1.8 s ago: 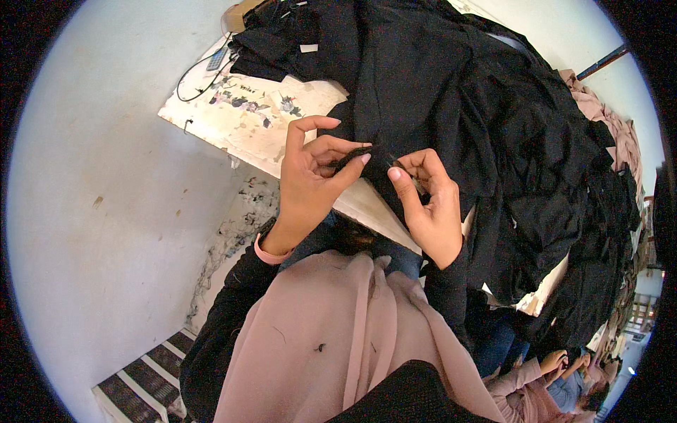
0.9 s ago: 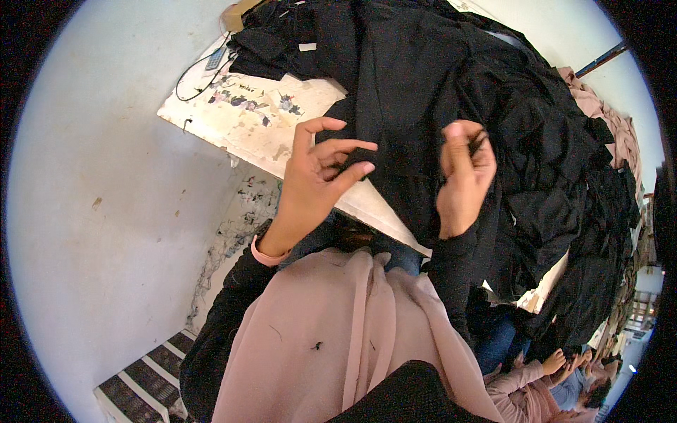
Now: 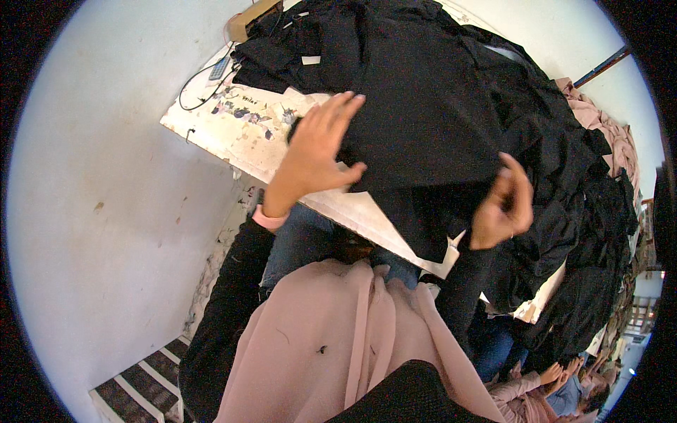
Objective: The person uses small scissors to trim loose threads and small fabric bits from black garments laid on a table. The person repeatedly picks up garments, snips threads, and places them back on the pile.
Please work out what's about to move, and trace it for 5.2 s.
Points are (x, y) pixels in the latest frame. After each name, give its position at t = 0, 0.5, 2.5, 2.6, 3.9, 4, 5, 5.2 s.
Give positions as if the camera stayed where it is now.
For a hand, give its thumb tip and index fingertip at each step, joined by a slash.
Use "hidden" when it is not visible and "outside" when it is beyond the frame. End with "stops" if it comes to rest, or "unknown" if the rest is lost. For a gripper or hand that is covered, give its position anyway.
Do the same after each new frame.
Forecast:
small thread snips: (508, 199) (514, 107) (434, 260) (429, 261) (427, 243) (423, 242) (430, 262) (426, 260)
black button-up shirt: (418, 116) (426, 137) (376, 155) (376, 155) (385, 143) (385, 144) (380, 150) (380, 151)
left hand: (355, 160)/(358, 99) (380, 203)/(420, 176) (321, 164)/(314, 145) (364, 232)/(364, 205) (392, 229)/(382, 212) (392, 233)/(385, 216) (381, 251)/(389, 241) (385, 251)/(390, 245)
right hand: (502, 169)/(504, 155) (503, 101)/(519, 70) (419, 259)/(430, 265) (409, 262)/(421, 268) (411, 237)/(425, 233) (410, 234)/(423, 232) (411, 257)/(430, 247) (409, 257)/(427, 249)

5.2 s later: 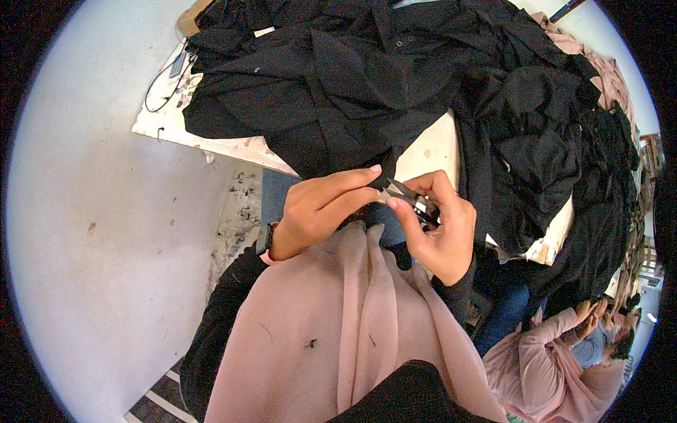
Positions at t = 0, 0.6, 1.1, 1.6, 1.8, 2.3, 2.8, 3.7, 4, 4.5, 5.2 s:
small thread snips: (414, 201) (455, 187) (424, 185) (423, 167) (431, 163) (406, 174) (413, 181) (479, 188) (586, 229) (608, 177) (463, 146)
black button-up shirt: (338, 93) (341, 98) (343, 103) (346, 103) (347, 101) (346, 100) (347, 102) (380, 147) (382, 144) (387, 19) (357, 117)
left hand: (366, 198)/(370, 191) (352, 210)/(367, 193) (351, 202)/(364, 183) (367, 164)/(368, 168) (372, 168)/(377, 168) (373, 166)/(378, 168) (379, 174)/(375, 174) (314, 140)/(292, 134) (177, 79)/(203, 53) (153, 39)/(138, 16) (276, 51)/(277, 46)
right hand: (394, 200)/(413, 188) (431, 180)/(454, 167) (395, 180)/(401, 163) (400, 161)/(401, 147) (401, 149)/(401, 147) (394, 170)/(404, 168) (389, 182)/(398, 177) (464, 177)/(461, 176) (553, 180)/(560, 157) (588, 158)/(595, 149) (462, 145)/(480, 124)

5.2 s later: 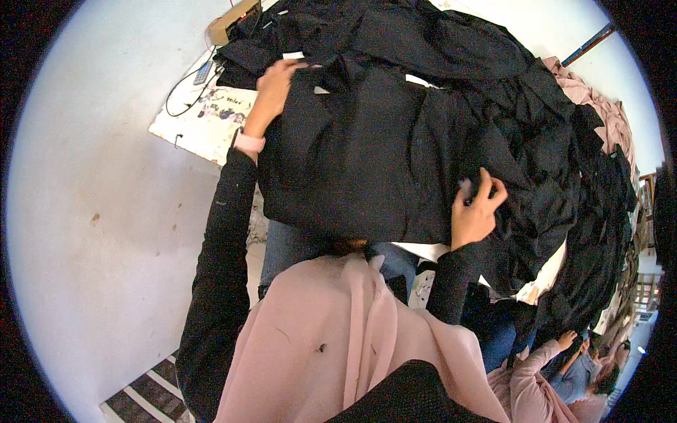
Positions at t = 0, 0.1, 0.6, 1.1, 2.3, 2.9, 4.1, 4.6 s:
small thread snips: (467, 191) (456, 194) (456, 197) (459, 189) (445, 184) (445, 210) (403, 217) (422, 197)
black button-up shirt: (370, 153) (373, 154) (371, 161) (372, 161) (371, 158) (372, 155) (361, 166) (373, 151)
left hand: (301, 77)/(302, 71) (313, 82)/(319, 80) (261, 84)/(285, 53) (338, 150)/(347, 130) (358, 189)/(355, 162) (377, 209)/(383, 192) (365, 227)/(376, 179) (384, 201)/(390, 159)
right hand: (466, 190)/(485, 172) (457, 198)/(475, 177) (455, 201)/(470, 182) (448, 176)/(456, 171) (429, 172)/(438, 167) (420, 196)/(440, 183) (397, 223)/(406, 211) (412, 199)/(420, 188)

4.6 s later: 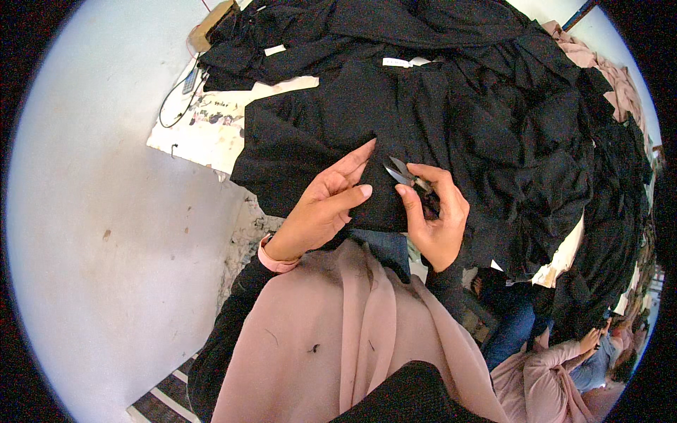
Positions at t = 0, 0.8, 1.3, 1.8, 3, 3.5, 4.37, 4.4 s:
small thread snips: (413, 182) (403, 185) (399, 189) (435, 174) (454, 168) (429, 174) stops
black button-up shirt: (354, 137) (352, 139) (353, 137) (360, 129) (367, 135) stops
left hand: (370, 190)/(376, 143) (377, 147)/(376, 102) (382, 148)/(385, 105) (401, 191)/(395, 120) (399, 172)/(381, 132) (396, 178)/(385, 141) stops
right hand: (402, 184)/(410, 171) (396, 191)/(403, 178) (394, 193)/(400, 182) (408, 165)/(408, 156) (431, 153)/(436, 150) (422, 171)/(427, 169) (418, 167)/(428, 166) (418, 167)/(427, 166)

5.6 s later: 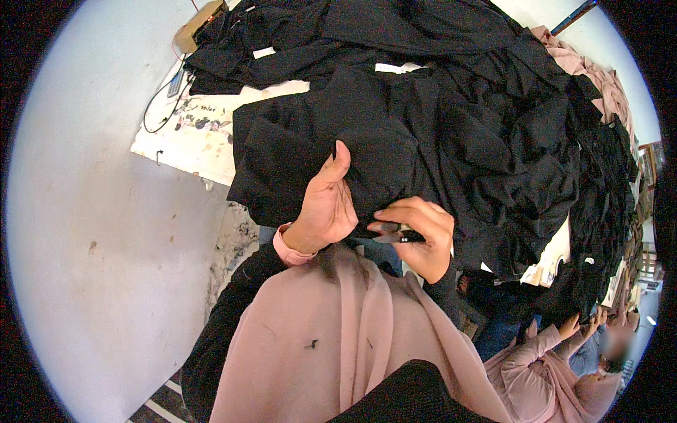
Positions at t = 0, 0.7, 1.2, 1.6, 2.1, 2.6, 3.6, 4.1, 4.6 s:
small thread snips: (398, 234) (426, 174) (427, 175) (541, 181) (463, 198) (354, 221) (444, 169) (390, 171) (380, 219)
black button-up shirt: (360, 146) (367, 145) (369, 142) (376, 153) (375, 153) (372, 150) (342, 152) (335, 142) (340, 149)
left hand: (336, 141)/(373, 133) (336, 155)/(372, 143) (336, 159)/(369, 144) (153, 147)/(169, 126) (294, 159)/(267, 131) (274, 145)/(293, 115) (301, 136)/(299, 121) (366, 224)/(349, 146) (333, 159)/(328, 143)
right hand: (387, 234)/(386, 209) (422, 178)/(433, 168) (423, 177)/(430, 167) (527, 152)/(540, 159) (570, 171)/(563, 167) (344, 233)/(345, 216) (429, 160)/(432, 152) (356, 174)/(375, 161) (386, 213)/(375, 191)

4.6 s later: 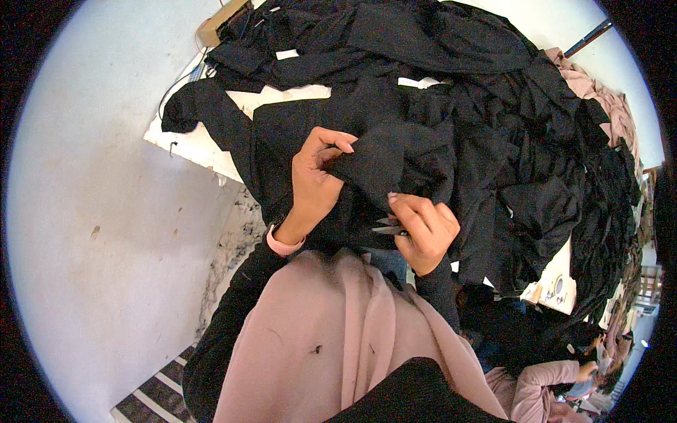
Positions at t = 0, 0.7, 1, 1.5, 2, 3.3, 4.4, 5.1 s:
small thread snips: (394, 227) (405, 213) (436, 192) (442, 208) (433, 193) (438, 193) (431, 197) (443, 198)
left hand: (352, 166)/(349, 149) (362, 174)/(364, 153) (381, 188)/(392, 168) (385, 185)/(396, 172) (387, 178)/(390, 163) (396, 161)/(408, 167) (400, 177)/(407, 184) (354, 153)/(388, 145)
right hand: (399, 222)/(391, 200) (394, 205)/(404, 175) (411, 188)/(421, 175) (420, 192)/(426, 182) (420, 194)/(432, 187) (415, 179)/(425, 182) (421, 194)/(429, 186) (422, 195)/(440, 183)

